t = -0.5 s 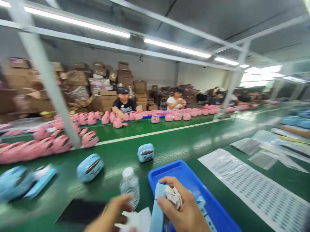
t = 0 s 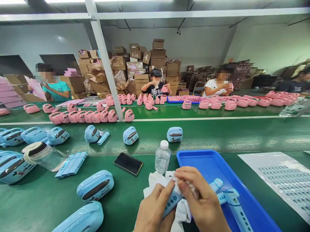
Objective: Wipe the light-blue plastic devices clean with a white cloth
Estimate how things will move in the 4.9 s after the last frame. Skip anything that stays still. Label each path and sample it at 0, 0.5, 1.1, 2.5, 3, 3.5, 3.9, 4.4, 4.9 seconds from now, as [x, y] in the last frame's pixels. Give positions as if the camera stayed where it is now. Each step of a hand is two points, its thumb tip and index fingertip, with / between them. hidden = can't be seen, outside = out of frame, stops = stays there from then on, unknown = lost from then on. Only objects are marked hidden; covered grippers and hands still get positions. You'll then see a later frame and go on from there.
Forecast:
white cloth: [182, 206] [173, 194] [164, 201] hidden hidden [166, 214] outside outside outside
light-blue speaker with handle: [175, 135] [175, 135] [175, 135] [175, 135] [165, 127] [150, 181] [154, 205] [159, 208] [164, 207]
light-blue stick microphone: [171, 198] [158, 185] [149, 190] [147, 134] [146, 131] stops
left hand: [173, 202]/[175, 181] [159, 175]/[165, 182] [163, 184]/[161, 186] [147, 133]/[143, 128] [164, 135]/[161, 129] [161, 206]/[149, 163] outside/[152, 180] outside/[150, 187] outside/[156, 187]
right hand: [182, 181]/[176, 176] [174, 184]/[172, 169] [162, 204]/[161, 187] unknown

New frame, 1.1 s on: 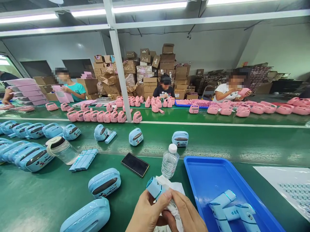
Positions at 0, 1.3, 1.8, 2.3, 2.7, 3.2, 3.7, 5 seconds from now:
white cloth: [172, 205] hidden hidden [175, 219] outside outside outside outside
light-blue speaker with handle: [180, 139] [180, 139] [172, 132] [164, 179] [168, 203] [171, 209] [175, 210] [165, 206]
light-blue stick microphone: [157, 191] [155, 136] [154, 133] stops
left hand: [172, 188]/[169, 190] [155, 135]/[151, 130] [172, 139]/[168, 132] [172, 208]/[160, 164] outside/[162, 181] outside/[159, 189] outside/[165, 189] outside/[157, 192]

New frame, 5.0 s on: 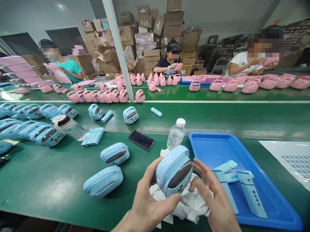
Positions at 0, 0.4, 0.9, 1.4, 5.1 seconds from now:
white cloth: [193, 200] [193, 201] [188, 187] [194, 171] [179, 167]
light-blue speaker with handle: [174, 171] [178, 175] [175, 170] [176, 182] [158, 114]
light-blue stick microphone: [227, 193] [227, 193] [227, 193] [227, 193] [167, 162]
left hand: [180, 196]/[165, 161] [178, 197]/[163, 163] [180, 195]/[164, 163] [176, 196]/[160, 164] [162, 156]/[170, 155]
right hand: [195, 175]/[195, 160] [182, 189]/[191, 159] [201, 181]/[194, 165] [198, 164]/[190, 156] [176, 173]/[176, 158]

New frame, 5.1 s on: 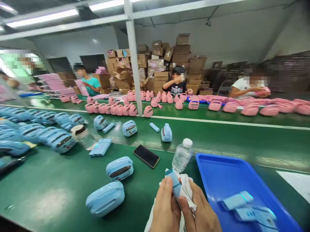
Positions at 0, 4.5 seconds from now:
light-blue speaker with handle: [120, 169] [165, 180]
light-blue stick microphone: [174, 185] [195, 135]
left hand: [170, 177]/[177, 177] [157, 162]/[158, 162]
right hand: [183, 199]/[184, 182] [186, 166]/[175, 160]

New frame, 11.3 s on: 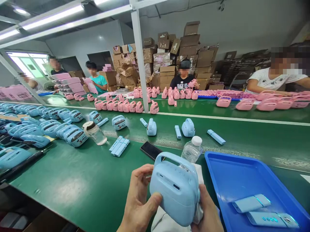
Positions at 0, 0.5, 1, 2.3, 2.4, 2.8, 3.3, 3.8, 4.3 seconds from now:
white cloth: [198, 206] [188, 175] [199, 206] [203, 209] [204, 210] [202, 212] [199, 216] [203, 213] [200, 214]
light-blue speaker with handle: [175, 189] [169, 203] [172, 200] [177, 198] [177, 200] [174, 194] [173, 195] [176, 197] [173, 201]
left hand: [157, 197]/[151, 171] [146, 202]/[171, 183] [170, 228]/[167, 180] [177, 231]/[167, 181] outside/[168, 180] [179, 217]/[165, 179] [181, 222]/[161, 181] [184, 226]/[165, 179] [183, 222]/[162, 185]
right hand: [196, 184]/[182, 178] [188, 177]/[181, 171] [180, 212]/[181, 175] [184, 215]/[187, 180] [184, 215]/[186, 183] unknown

